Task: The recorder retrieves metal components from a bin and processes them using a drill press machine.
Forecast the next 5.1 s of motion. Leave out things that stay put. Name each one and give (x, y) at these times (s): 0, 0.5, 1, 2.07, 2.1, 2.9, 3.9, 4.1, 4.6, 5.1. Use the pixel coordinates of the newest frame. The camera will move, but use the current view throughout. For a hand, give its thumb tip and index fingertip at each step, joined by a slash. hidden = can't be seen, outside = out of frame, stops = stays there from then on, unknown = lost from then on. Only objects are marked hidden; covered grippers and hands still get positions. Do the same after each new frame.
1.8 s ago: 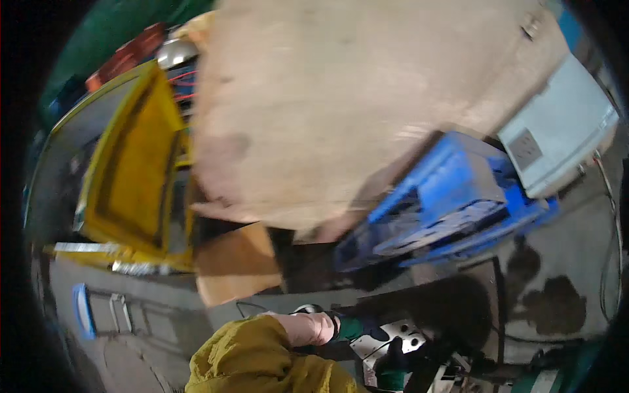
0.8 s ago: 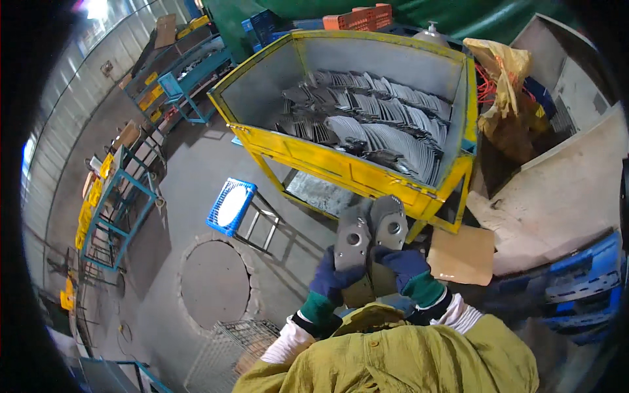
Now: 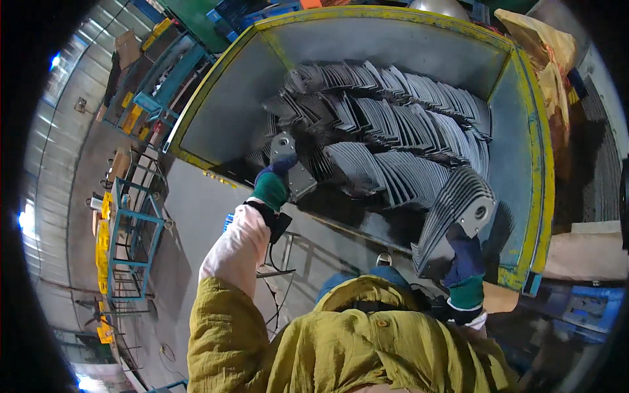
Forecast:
thin stack of curved metal plates: (291, 163) (318, 154) hidden hidden hidden hidden hidden hidden hidden hidden
thick stack of curved metal plates: (454, 216) (462, 227) (340, 155) (279, 155) (280, 153) hidden hidden hidden hidden hidden
left hand: (294, 165)/(294, 157) (332, 176)/(339, 161) (327, 181)/(329, 161) (290, 179)/(294, 176) (294, 179)/(298, 175) (304, 246)/(314, 244) outside (454, 388)/(456, 392) (472, 386)/(472, 384) outside
right hand: (451, 231)/(450, 223) (455, 251)/(458, 237) (342, 180)/(341, 170) (346, 145)/(356, 120) (351, 150)/(361, 126) (362, 274)/(383, 257) outside outside outside outside

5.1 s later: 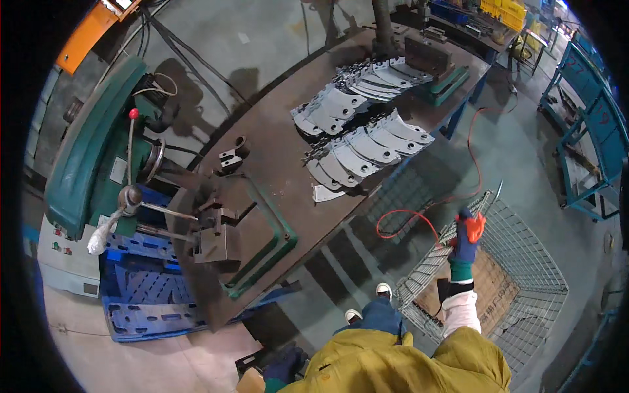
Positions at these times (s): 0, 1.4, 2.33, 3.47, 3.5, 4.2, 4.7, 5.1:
orange air blow gun: (475, 225) (467, 129) (440, 122) (380, 79) (381, 78) (424, 210) (352, 248) (281, 315)
left hand: (301, 352)/(301, 347) (299, 361)/(299, 355) (303, 354)/(304, 350) (298, 359)/(300, 355) (297, 359)/(300, 355) (290, 362)/(293, 359) (285, 370)/(283, 363) (273, 380)/(272, 370)
right hand: (459, 225)/(464, 214) (444, 134)/(445, 139) (437, 110)/(430, 114) (374, 81)/(378, 87) (372, 83)/(376, 90) (420, 205)/(417, 204) (352, 242)/(353, 246) (302, 304)/(310, 305)

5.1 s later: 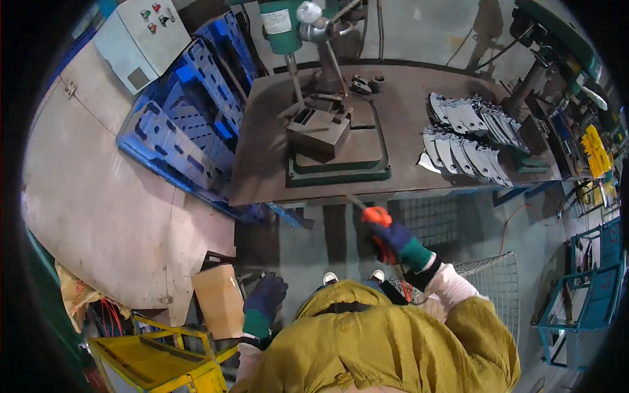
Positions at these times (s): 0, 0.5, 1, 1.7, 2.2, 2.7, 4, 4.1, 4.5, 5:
orange air blow gun: (375, 216) (368, 204) (391, 240) (410, 266) (409, 250) (506, 295) (452, 275) stops
curved metal plate with hole: hidden hidden hidden hidden hidden hidden (470, 157) (471, 159) (407, 161) (301, 157)
left hand: (272, 287)/(276, 277) (252, 285)/(255, 277) (240, 262)/(245, 257) (263, 270)/(263, 257) (268, 267)/(267, 251) (289, 250)/(286, 234) (337, 210)/(337, 205) (343, 216)/(340, 206) (373, 173)/(368, 154) (301, 169)/(302, 174)
right hand: (374, 225)/(370, 233) (354, 215)/(358, 230) (378, 253)/(385, 265) (403, 276)/(409, 279) (406, 257)/(405, 257) (484, 291)/(488, 288) (476, 172)/(477, 167) (481, 164)/(482, 161) (432, 144)/(424, 145) (364, 44)/(338, 55)

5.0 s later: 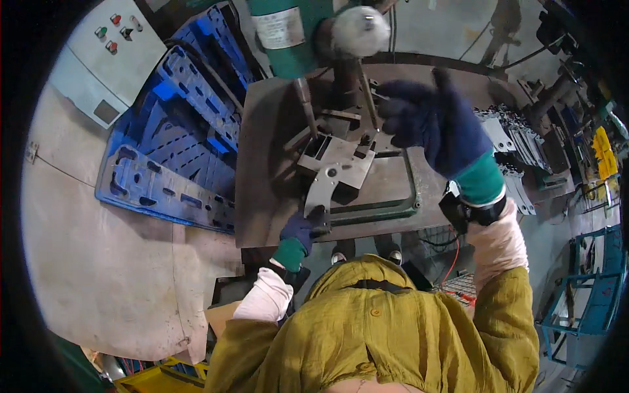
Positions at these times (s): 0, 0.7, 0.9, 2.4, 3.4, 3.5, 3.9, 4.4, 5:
curved metal plate with hole: (320, 193) (317, 159) (315, 160) (316, 158) (316, 161) (317, 161) (315, 159) (319, 154) (293, 193)
drill press feed handle: (358, 35) (396, 25) (395, 24) (372, 54) (378, 54) (381, 51) (378, 44) (373, 50) (360, 35)
left hand: (322, 210)/(322, 210) (321, 164)/(323, 172) (321, 165)/(323, 174) (322, 174)/(314, 183) (319, 169)/(316, 172) (321, 170)/(317, 176) (319, 167)/(315, 173) (318, 163)/(316, 175) (288, 204)/(289, 206)
right hand: (437, 83)/(391, 88) outside/(314, 3) outside/(320, 10) (357, 114)/(359, 110) (370, 97)/(370, 87) (375, 91)/(376, 81) (384, 54)/(390, 47) (353, 121)/(353, 120) (428, 86)/(398, 99)

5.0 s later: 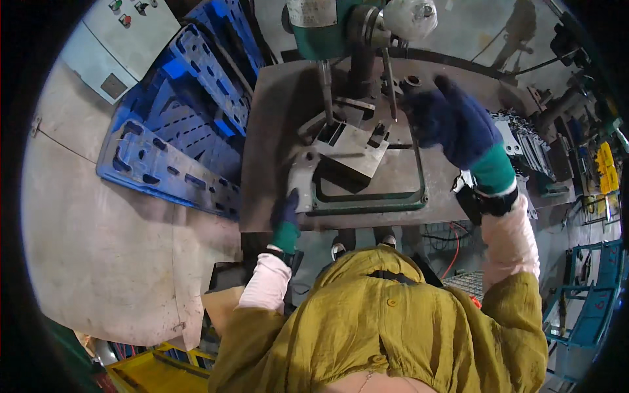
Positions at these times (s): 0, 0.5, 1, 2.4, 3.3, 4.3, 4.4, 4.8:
curved metal plate with hole: (301, 179) (289, 183) (283, 186) (295, 182) stops
curved metal plate with hole: hidden (494, 180) (491, 184) (327, 164) (327, 148) stops
drill press feed handle: (398, 24) (398, 24) (398, 24) (406, 23) (389, 58) (395, 44) stops
left hand: (295, 190)/(296, 192) (288, 198)/(279, 195) (265, 199)/(260, 196) (332, 181)/(331, 178) (329, 156)/(328, 156) (329, 160)/(323, 168) (327, 162)/(322, 168) (327, 159)/(325, 159)
right hand: (451, 81)/(420, 91) (504, 177)/(496, 183) (490, 201)/(498, 186) (430, 22)/(375, 28) (377, 107)/(355, 103) (382, 88)/(386, 84) (380, 85)/(386, 83) (387, 91)/(387, 81)

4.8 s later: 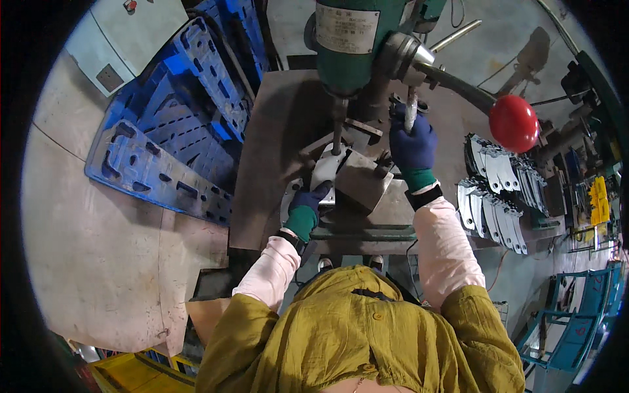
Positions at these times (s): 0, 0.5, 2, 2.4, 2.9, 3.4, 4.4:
curved metal plate with hole: (325, 170) (324, 171) (269, 205) (282, 199) (285, 194) (286, 196) (310, 214)
left hand: (326, 182)/(322, 181) (327, 181)/(324, 183) (269, 228)/(262, 218) (276, 209)/(276, 210) (293, 210)/(274, 201) (285, 211)/(273, 201) (460, 241)/(471, 212)
right hand: (398, 122)/(400, 111) (414, 93)/(421, 85) (447, 165)/(419, 173) (455, 191)/(431, 196) (463, 223)/(448, 226) (519, 233)/(517, 236) (511, 218)/(514, 214)

